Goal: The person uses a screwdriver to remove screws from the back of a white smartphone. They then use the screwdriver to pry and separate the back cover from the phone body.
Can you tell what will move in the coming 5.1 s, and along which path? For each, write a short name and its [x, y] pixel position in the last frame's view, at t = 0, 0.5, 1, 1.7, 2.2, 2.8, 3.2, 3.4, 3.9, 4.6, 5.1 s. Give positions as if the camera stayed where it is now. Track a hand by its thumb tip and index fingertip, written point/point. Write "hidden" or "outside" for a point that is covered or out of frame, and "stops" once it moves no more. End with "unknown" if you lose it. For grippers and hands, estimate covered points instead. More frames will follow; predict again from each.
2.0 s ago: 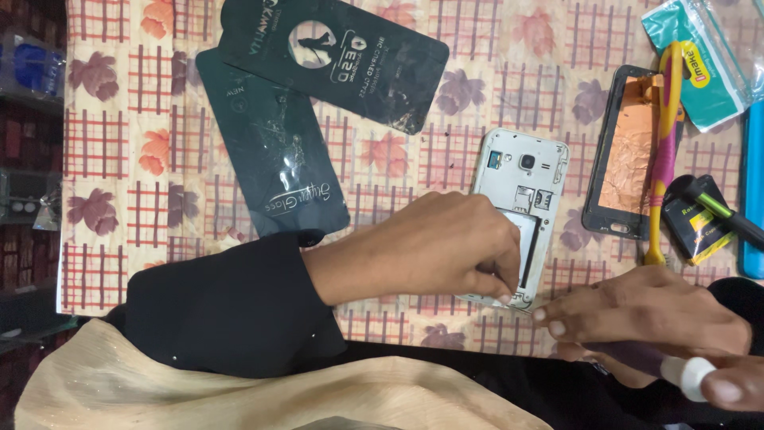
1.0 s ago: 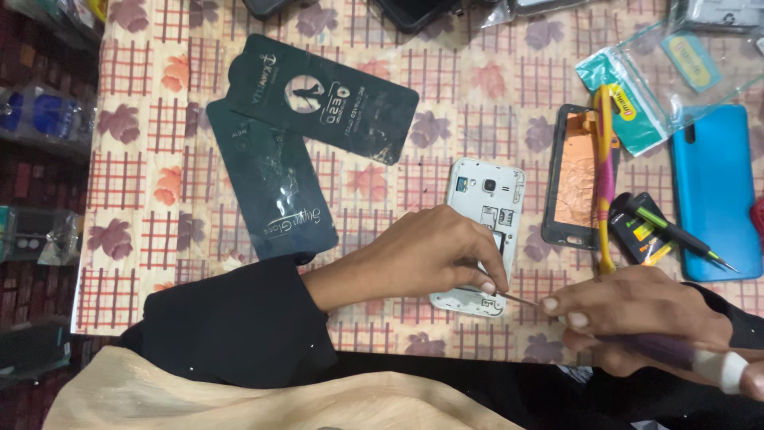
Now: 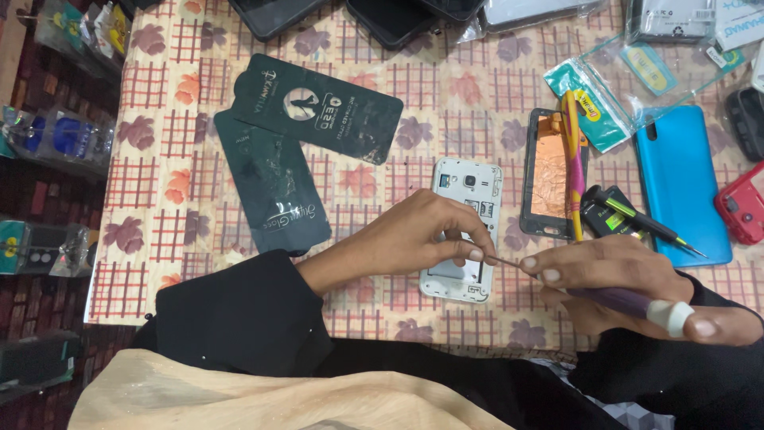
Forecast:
purple and white screwdriver: [599, 295] [602, 291] [602, 292] [609, 305] [604, 314] [606, 317] [606, 302] [609, 296] [613, 298] [553, 320] [548, 324]
left hand: [472, 256]/[488, 255] [476, 254]/[491, 253] [475, 255]/[490, 254] [478, 258]/[490, 260] [481, 258]/[492, 259] [474, 266]/[493, 263] [476, 269]/[493, 270] [476, 276]/[487, 275] [475, 269]/[496, 274] [475, 219]/[486, 223] [475, 222]/[486, 226]
right hand: [623, 324]/[567, 278] [661, 319]/[561, 278] [607, 322]/[575, 277] [652, 320]/[569, 296] [598, 334]/[555, 296] [583, 332]/[564, 294] [577, 326]/[584, 293] [573, 318]/[575, 279] [568, 310]/[582, 283] [596, 337]/[521, 322] [595, 337]/[518, 323]

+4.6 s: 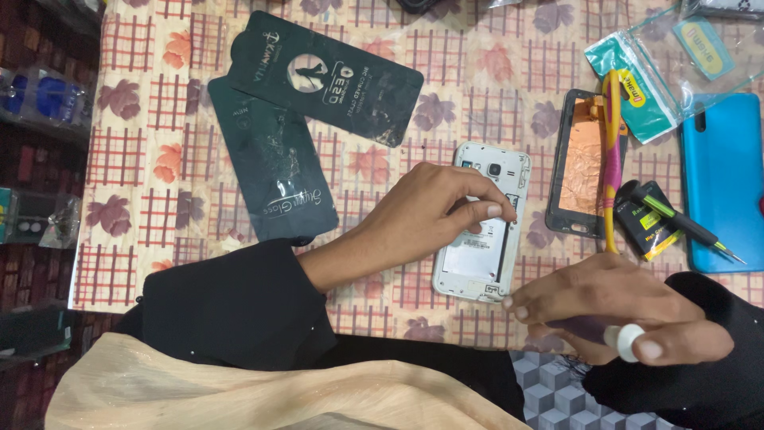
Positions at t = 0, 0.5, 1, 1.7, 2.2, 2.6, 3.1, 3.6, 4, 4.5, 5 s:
purple and white screwdriver: [575, 325] [570, 328] [561, 343] [557, 328] [556, 326] [561, 332] [562, 331] [544, 331] [553, 333] [556, 335] [650, 328]
left hand: [496, 211]/[506, 216] [495, 214]/[506, 218] [493, 178]/[502, 181] [410, 153]/[426, 148] [393, 138]/[391, 145] [409, 142]/[413, 130] [456, 165]/[453, 149] [471, 189]/[462, 182] [469, 206]/[464, 204] [465, 229]/[479, 228] [495, 256]/[503, 237]
right hand: [624, 348]/[538, 324] [621, 347]/[535, 324] [607, 368]/[528, 325] [590, 348]/[550, 314] [545, 341]/[524, 314] [585, 340]/[535, 315] [599, 347]/[536, 311] [580, 358]/[503, 317] [597, 348]/[522, 311] [578, 352]/[518, 315] [617, 341]/[617, 300]

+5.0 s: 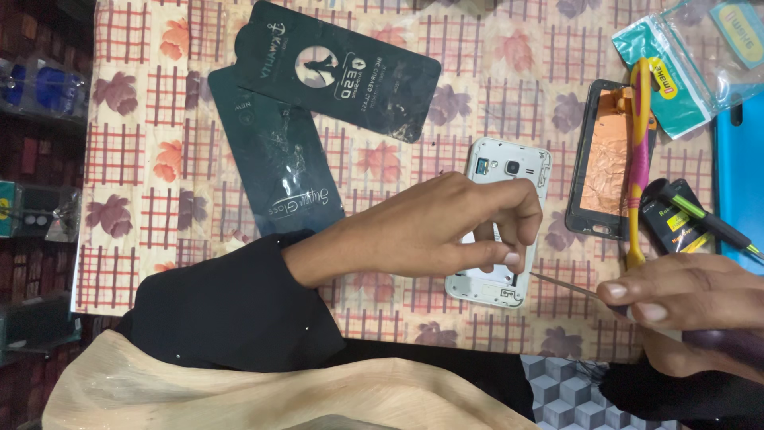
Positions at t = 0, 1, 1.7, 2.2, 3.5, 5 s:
purple and white screwdriver: [674, 331] [666, 328] [664, 332] [619, 331] [601, 326] [597, 336]
left hand: [510, 255]/[519, 234] [519, 263]/[531, 234] [526, 250]/[541, 224] [508, 206]/[515, 187] [452, 124]/[455, 106] [459, 199]/[461, 192]
right hand: [637, 342]/[640, 302] [625, 344]/[632, 295] [624, 347]/[627, 296] [585, 336]/[574, 310] [667, 359]/[602, 316] [617, 361]/[566, 312]

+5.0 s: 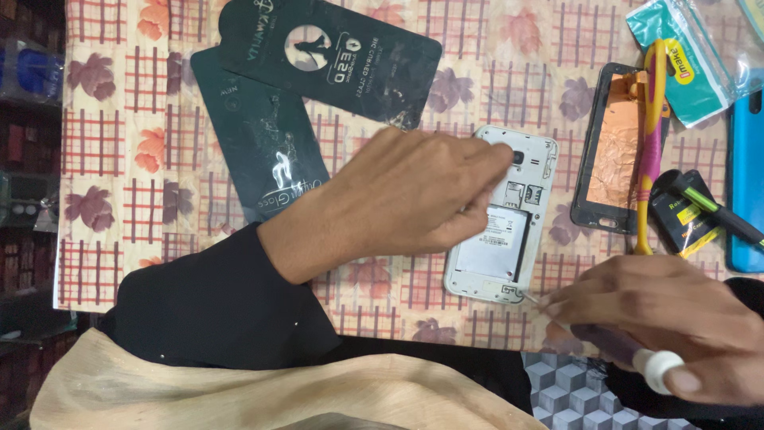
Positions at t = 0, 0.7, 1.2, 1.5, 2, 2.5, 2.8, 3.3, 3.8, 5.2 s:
purple and white screwdriver: [599, 337] [602, 335] [605, 320] [621, 314] [669, 323] [664, 326] [662, 333] [631, 324] [570, 300] [679, 318]
left hand: [460, 196]/[462, 189] [518, 251]/[512, 252] [499, 251]/[497, 238] [507, 258]/[504, 247] [521, 283]/[504, 272] [521, 281]/[503, 272] [515, 279]/[503, 272] [528, 206]/[516, 205] [512, 129]/[505, 126] [508, 262]/[521, 253]
right hand: [619, 363]/[568, 312] [659, 349]/[564, 302] [617, 358]/[564, 310] [682, 326]/[591, 305] [624, 329]/[643, 295] [623, 332]/[628, 294] [632, 342]/[608, 312] [595, 345]/[568, 305] [646, 311]/[537, 294] [628, 336]/[644, 292]

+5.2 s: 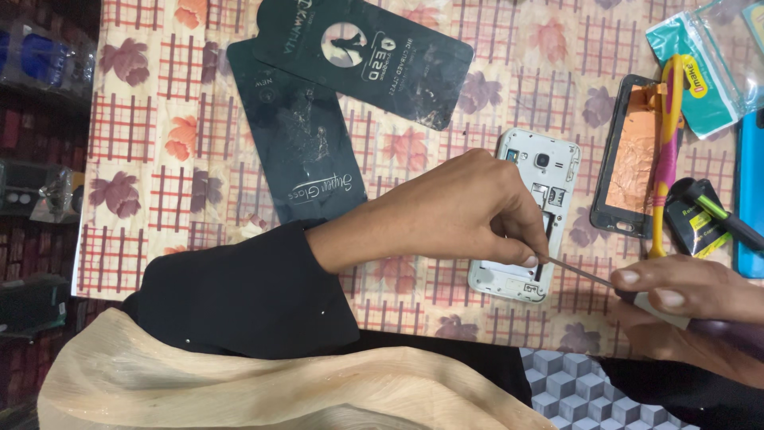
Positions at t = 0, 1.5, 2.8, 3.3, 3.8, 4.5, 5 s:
purple and white screwdriver: [685, 320] [663, 328] [662, 333] [661, 343] stops
left hand: [525, 260]/[537, 252] [511, 264]/[526, 259] [512, 263]/[528, 258] [512, 273]/[525, 266] [507, 279]/[531, 259] [506, 276]/[524, 272] [507, 282]/[522, 270]
right hand: [633, 338]/[653, 294] [607, 333]/[623, 301] [582, 311]/[620, 307] [598, 314]/[623, 316] [595, 325]/[622, 326] [599, 343]/[626, 325] [600, 339]/[630, 325]

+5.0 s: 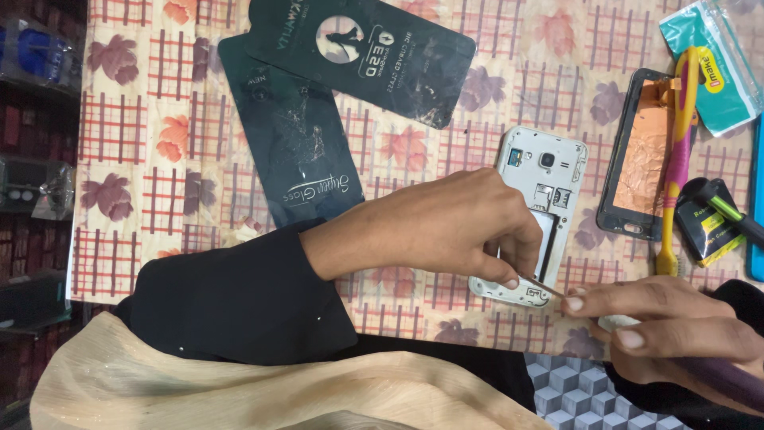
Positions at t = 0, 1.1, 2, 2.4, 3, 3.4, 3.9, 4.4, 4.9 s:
purple and white screwdriver: [664, 351] [613, 340] [561, 329] [564, 316] [556, 307] [571, 329] [556, 302] [599, 293] [685, 272]
left hand: [510, 283]/[525, 271] [525, 203]/[529, 174] [507, 145]/[505, 128] [447, 100]/[461, 92] [457, 115]/[456, 119] [487, 149]/[491, 121] [510, 180]/[513, 159] [522, 198]/[520, 185] [534, 245]/[532, 228]
right hand: [604, 342]/[636, 328] [655, 365]/[566, 326] [615, 352]/[545, 325] [531, 325]/[562, 305] [520, 318]/[515, 274] [523, 358]/[656, 363] [540, 309]/[606, 311] [567, 311]/[568, 290] [620, 269]/[650, 248]

